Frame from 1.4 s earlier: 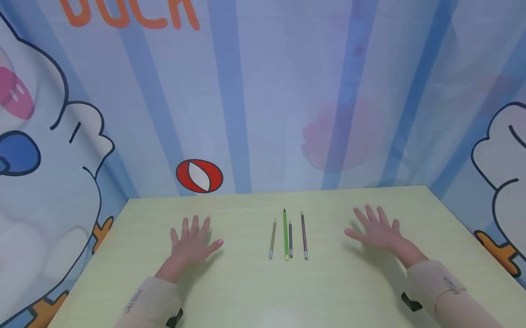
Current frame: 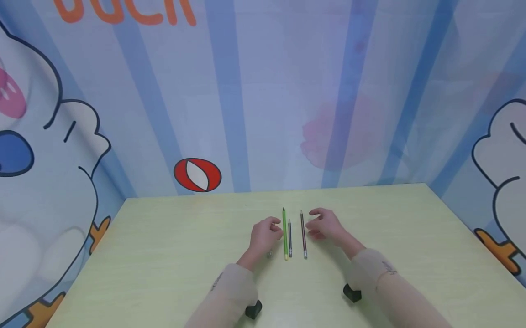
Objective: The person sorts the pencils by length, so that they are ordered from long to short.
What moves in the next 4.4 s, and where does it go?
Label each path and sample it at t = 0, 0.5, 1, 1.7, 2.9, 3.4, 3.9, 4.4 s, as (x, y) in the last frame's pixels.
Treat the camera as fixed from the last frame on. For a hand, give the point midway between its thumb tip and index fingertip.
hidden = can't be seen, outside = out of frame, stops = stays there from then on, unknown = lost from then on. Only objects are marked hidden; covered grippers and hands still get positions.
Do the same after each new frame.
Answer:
green pencil: (285, 233) (285, 233) (285, 233) (285, 234) (290, 223) (298, 228) (305, 236) (313, 236)
dark red striped pencil: (303, 234) (303, 234) (303, 234) (305, 235) (309, 224) (308, 229) (312, 236) (320, 239)
left hand: (280, 222) (284, 224) (284, 225) (284, 230) (289, 221) (297, 227) (304, 234) (311, 233)
right hand: (304, 215) (299, 219) (298, 222) (300, 224) (303, 216) (304, 222) (306, 228) (315, 231)

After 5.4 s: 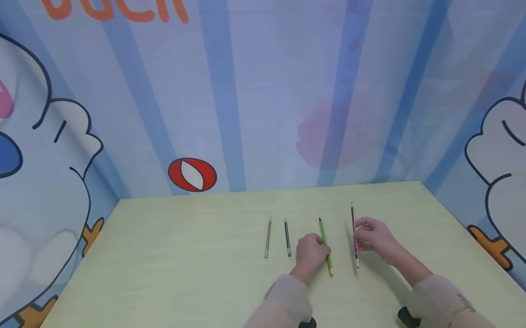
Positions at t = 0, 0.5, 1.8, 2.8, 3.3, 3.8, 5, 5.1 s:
dark red striped pencil: (355, 234) (356, 233) (335, 245) stops
left hand: (321, 241) (321, 240) (321, 239) (321, 239) (320, 239) (319, 236) (266, 221) (266, 221)
right hand: (346, 225) (347, 223) (326, 232) (327, 233) (327, 232) (326, 228) (284, 222) (283, 223)

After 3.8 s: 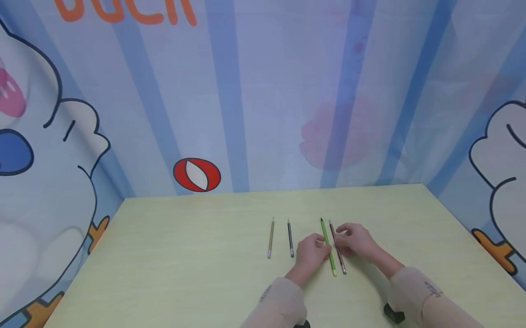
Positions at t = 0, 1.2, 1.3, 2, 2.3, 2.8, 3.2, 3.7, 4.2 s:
yellow pencil: (271, 237) (271, 237) (271, 237) (271, 237) (271, 237) (271, 235) (266, 231) (273, 225) (283, 233)
short dark blue pencil: (290, 238) (290, 238) (291, 237) (291, 238) (291, 238) (292, 237) (290, 229) (292, 225) (292, 235)
left hand: (322, 237) (269, 221) (269, 222) (271, 227) (270, 229) (271, 227) (267, 219) (273, 217) (283, 223)
right hand: (328, 229) (287, 223) (286, 224) (286, 226) (286, 226) (286, 226) (285, 220) (288, 217) (289, 225)

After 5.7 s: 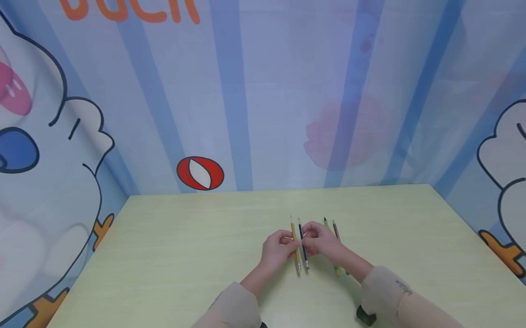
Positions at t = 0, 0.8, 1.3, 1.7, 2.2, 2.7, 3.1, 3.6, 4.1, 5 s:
yellow pencil: (295, 243) (330, 241) (350, 244) (357, 249) (360, 254) (357, 252) (354, 251) (350, 250) stops
short dark blue pencil: (303, 243) (349, 232) (366, 231) (372, 231) (377, 231) (378, 232) (379, 233) (379, 233) (376, 235) (362, 244)
left hand: (294, 234) (327, 231) (343, 233) (352, 235) (356, 243) (353, 252) (353, 245) (349, 243) stops
right hand: (298, 232) (342, 221) (358, 220) (364, 219) (369, 220) (370, 221) (370, 221) (370, 222) (366, 222) (351, 231)

